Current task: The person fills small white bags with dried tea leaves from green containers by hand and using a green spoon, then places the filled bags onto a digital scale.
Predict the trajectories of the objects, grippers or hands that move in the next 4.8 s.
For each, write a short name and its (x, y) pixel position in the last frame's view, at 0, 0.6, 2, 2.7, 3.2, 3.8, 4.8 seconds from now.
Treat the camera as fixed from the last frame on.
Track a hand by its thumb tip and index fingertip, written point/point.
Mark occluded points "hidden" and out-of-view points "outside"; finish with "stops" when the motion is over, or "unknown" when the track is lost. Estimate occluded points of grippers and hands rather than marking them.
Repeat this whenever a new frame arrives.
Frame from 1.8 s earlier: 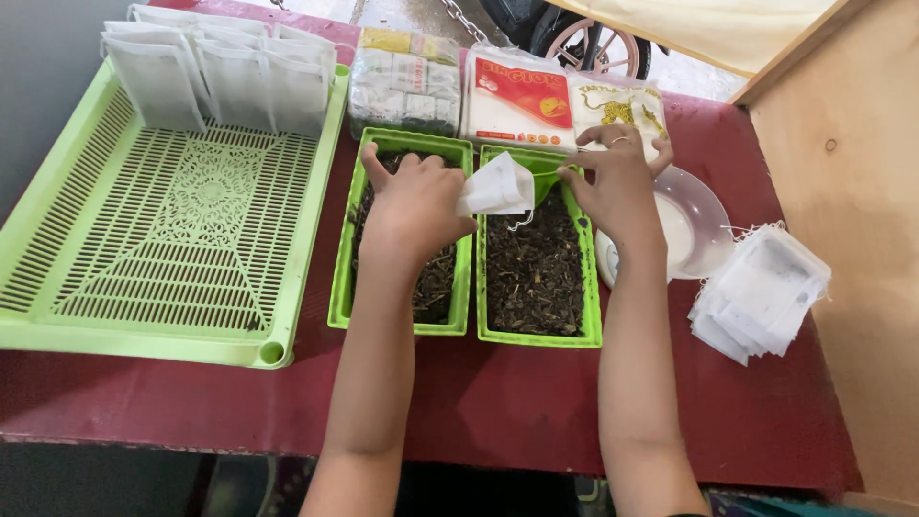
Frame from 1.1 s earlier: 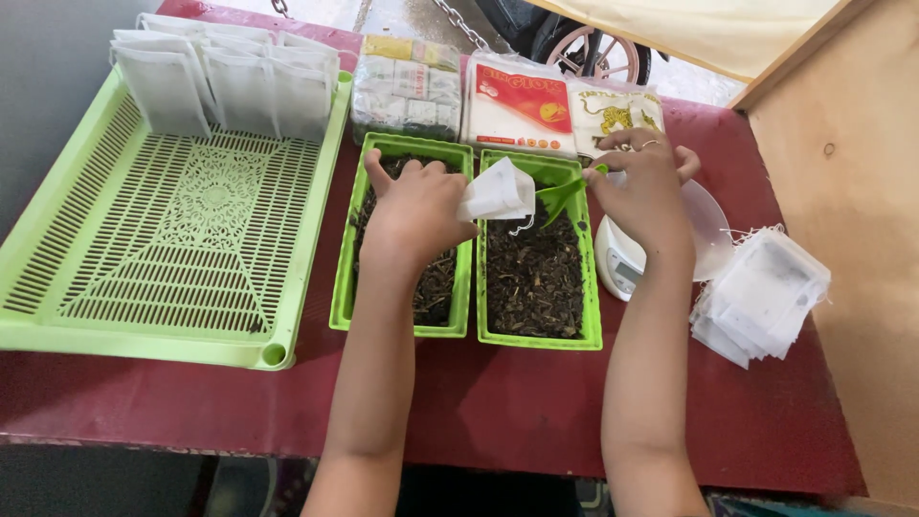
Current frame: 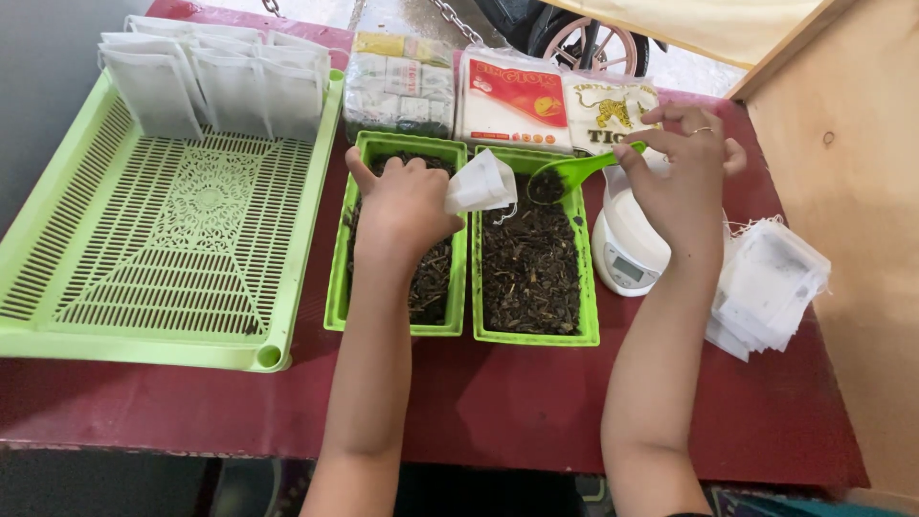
small white drawstring tea bag: (480, 184) (479, 183) (481, 187) (493, 170) (474, 161) (495, 140) (521, 163)
green plastic spoon: (582, 169) (578, 174) (588, 161) (568, 138) (567, 192) (548, 202) (548, 202)
left hand: (455, 211)/(437, 196) (454, 211)/(436, 195) (450, 217)/(436, 212) (496, 218)/(474, 191) (462, 199)/(437, 183) (489, 177)/(461, 157) (499, 165)/(497, 155)
right hand: (617, 152)/(623, 149) (613, 150)/(618, 155) (652, 133)/(648, 119) (625, 157)/(622, 139) (597, 169)/(606, 168) (541, 181)/(546, 155) (557, 161)/(559, 161)

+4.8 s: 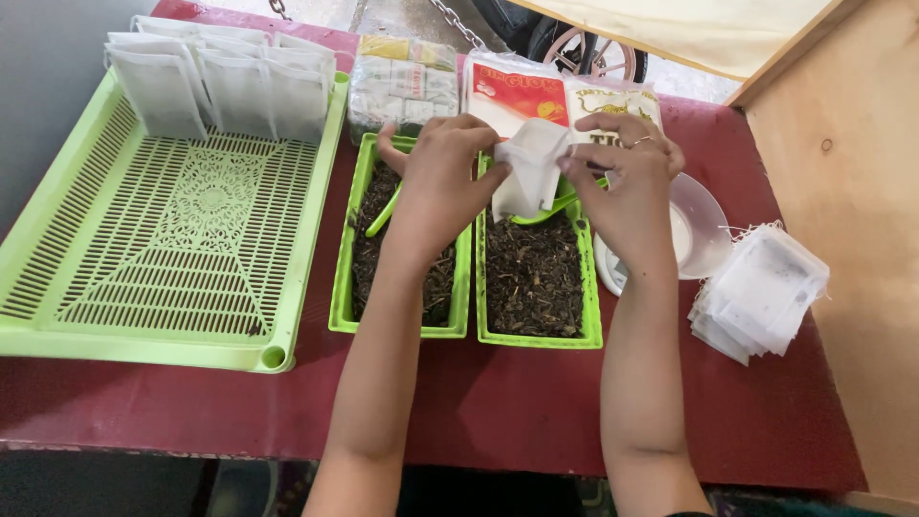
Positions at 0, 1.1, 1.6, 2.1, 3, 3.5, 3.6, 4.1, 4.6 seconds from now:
small white drawstring tea bag: (527, 167) (499, 146) (486, 147) (491, 150) (495, 152) (494, 153) (494, 153) (494, 157) (496, 160)
green plastic spoon: (554, 208) (554, 208) (553, 198) (552, 174) (547, 172) (553, 201) (556, 201) (574, 194) (547, 179)
left hand: (505, 169)/(504, 159) (482, 175)/(478, 140) (465, 169)/(465, 143) (470, 174)/(470, 148) (473, 175)/(472, 148) (474, 178)/(475, 149) stops
right hand: (562, 166)/(564, 166) (593, 165)/(599, 154) (585, 184)/(589, 183) (569, 178)/(569, 167) (559, 182)/(558, 172) (568, 197)/(568, 191) (575, 188)/(574, 185) (609, 173)/(608, 176) (565, 177)/(564, 174)

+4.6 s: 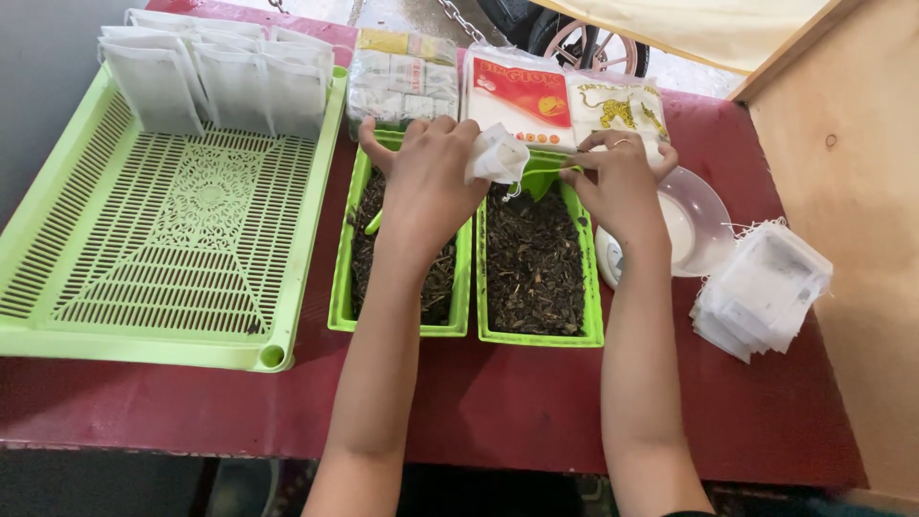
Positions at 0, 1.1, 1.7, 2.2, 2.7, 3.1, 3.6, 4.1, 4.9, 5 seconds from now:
small white drawstring tea bag: (497, 157) (497, 175) (505, 194) (503, 177) (486, 155) (491, 154) (517, 147) (532, 144) (578, 122) (587, 131)
green plastic spoon: (549, 175) (588, 180) (583, 166) (568, 143) (583, 158) (558, 200) (555, 207) stops
left hand: (475, 181)/(476, 151) (478, 191)/(474, 167) (494, 207)/(480, 208) (509, 194)/(495, 183) (485, 170)/(466, 175) (498, 175)/(471, 165) (522, 164)/(491, 162) (530, 216)/(509, 155) (534, 173)/(538, 153) (541, 179)/(546, 159)
right hand: (566, 174)/(565, 170) (632, 155)/(632, 161) (640, 145)/(634, 152) (619, 161)/(616, 151) (628, 142)/(625, 137) (582, 176)/(588, 188) (517, 203)/(522, 175) (575, 166)/(575, 158) (547, 191)/(543, 160) (549, 183)/(546, 161)

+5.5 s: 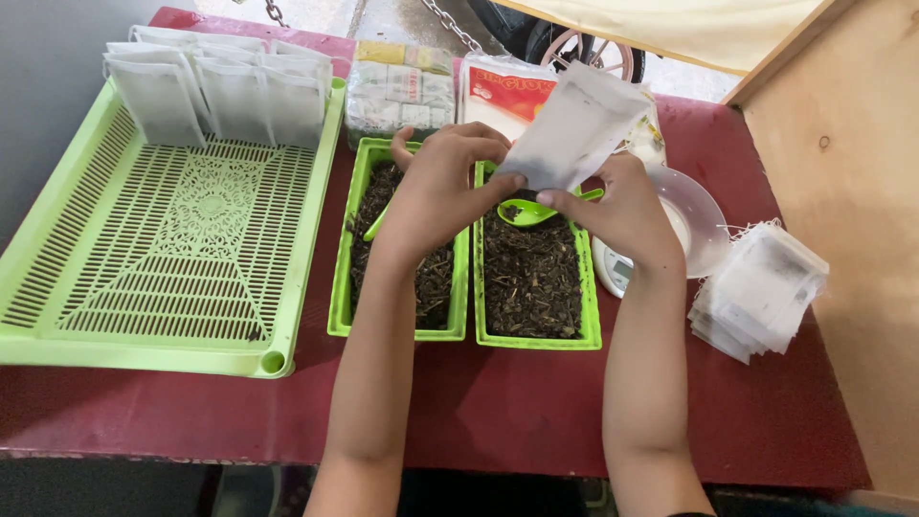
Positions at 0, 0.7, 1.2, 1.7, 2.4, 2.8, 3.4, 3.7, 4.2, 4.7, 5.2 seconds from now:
small white drawstring tea bag: (574, 129) (558, 161) (539, 182) (534, 188) (539, 193) (523, 188) (523, 178) (532, 168) (518, 164) stops
green plastic spoon: (547, 211) (547, 211) (547, 211) (547, 211) (547, 211) (547, 211) (547, 211) (547, 211) (551, 210) (537, 203) (567, 183)
left hand: (523, 178)/(518, 175) (533, 213)/(519, 162) (529, 168)/(526, 152) (516, 171)/(523, 153) (533, 181)/(533, 161) (516, 164)/(518, 157) (548, 212)/(534, 145) (514, 213)/(507, 170) (490, 198)/(485, 161) stops
right hand: (540, 188)/(540, 179) (570, 158)/(587, 125) (545, 182)/(552, 155) (600, 155)/(557, 142) (543, 186)/(560, 171) (545, 186)/(555, 148) (552, 168)/(559, 158) (577, 157)/(579, 148) (593, 202)/(599, 197) (578, 181)/(581, 174) (569, 179)/(572, 186)

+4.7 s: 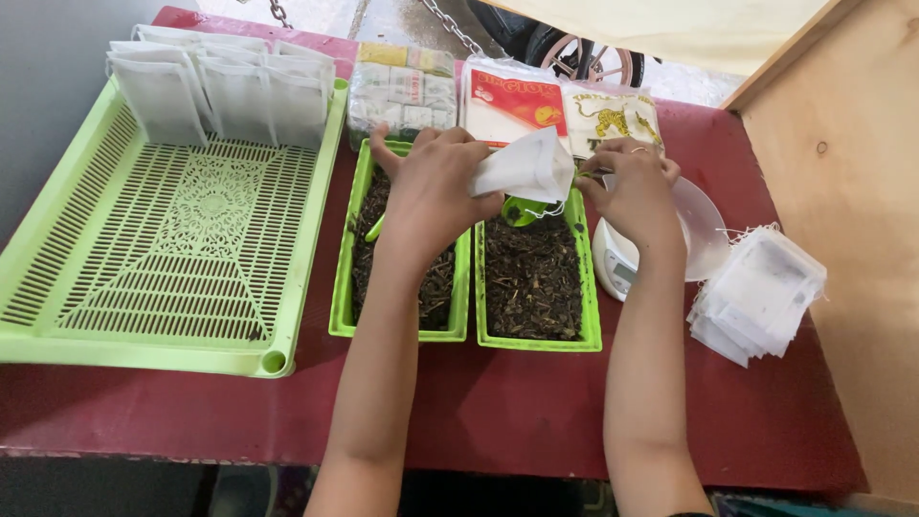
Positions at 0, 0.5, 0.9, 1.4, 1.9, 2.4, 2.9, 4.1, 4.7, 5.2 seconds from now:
small white drawstring tea bag: (524, 168) (525, 170) (524, 169) (523, 171) (513, 173) (506, 184) (506, 169) (504, 156) (523, 160) (529, 181)
green plastic spoon: (538, 205) (569, 185) (550, 207) (564, 202) (584, 187) (614, 166) (582, 146) (553, 210) stops
left hand: (494, 200)/(491, 163) (495, 201)/(490, 165) (494, 201)/(488, 167) (495, 201)/(488, 167) (484, 202)/(473, 173) (475, 212)/(459, 203) (493, 208)/(469, 211) (492, 197)/(472, 185) (529, 223)/(491, 160) (519, 181)/(524, 156)
right hand: (579, 184)/(582, 177) (571, 182)/(574, 189) (574, 194)/(573, 189) (590, 179)/(595, 178) (617, 162)/(619, 172) (677, 143)/(665, 149) (626, 149)/(616, 140) (577, 179)/(585, 164) (552, 171)/(559, 166) (554, 175)/(550, 172)

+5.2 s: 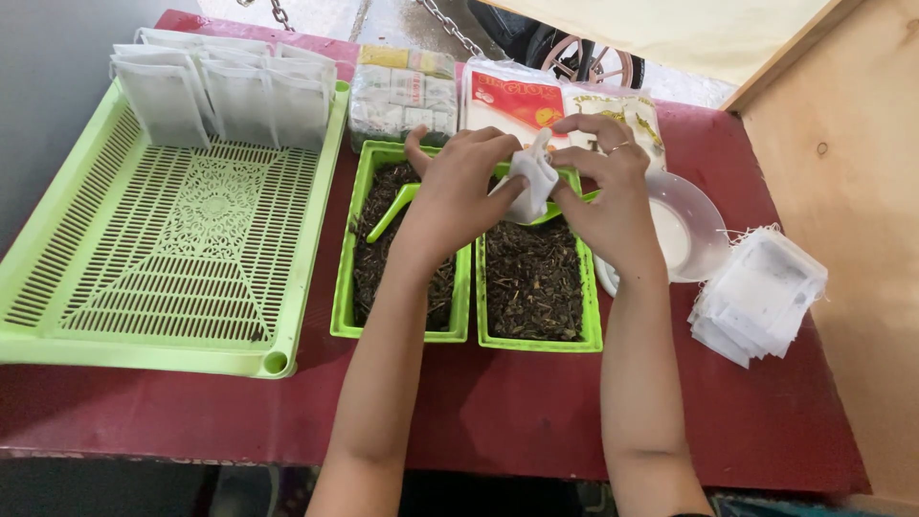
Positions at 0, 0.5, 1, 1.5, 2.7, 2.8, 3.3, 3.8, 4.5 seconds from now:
small white drawstring tea bag: (528, 182) (554, 166) (548, 137) (569, 119) (561, 134) (565, 142) (566, 164) (556, 167) (540, 168)
left hand: (519, 182)/(524, 158) (537, 213)/(527, 167) (529, 191)/(529, 177) (528, 183)/(530, 182) (529, 195)/(524, 171) (529, 201)/(526, 177) (533, 210)/(529, 193) (542, 202)/(534, 177) (514, 170)/(514, 164)
right hand: (553, 176)/(549, 173) (594, 142)/(589, 141) (543, 196)/(553, 181) (557, 181)/(564, 160) (547, 190)/(542, 171) (552, 192)/(546, 165) (536, 189)/(554, 133) (543, 162)/(548, 138) (562, 148)/(557, 149)

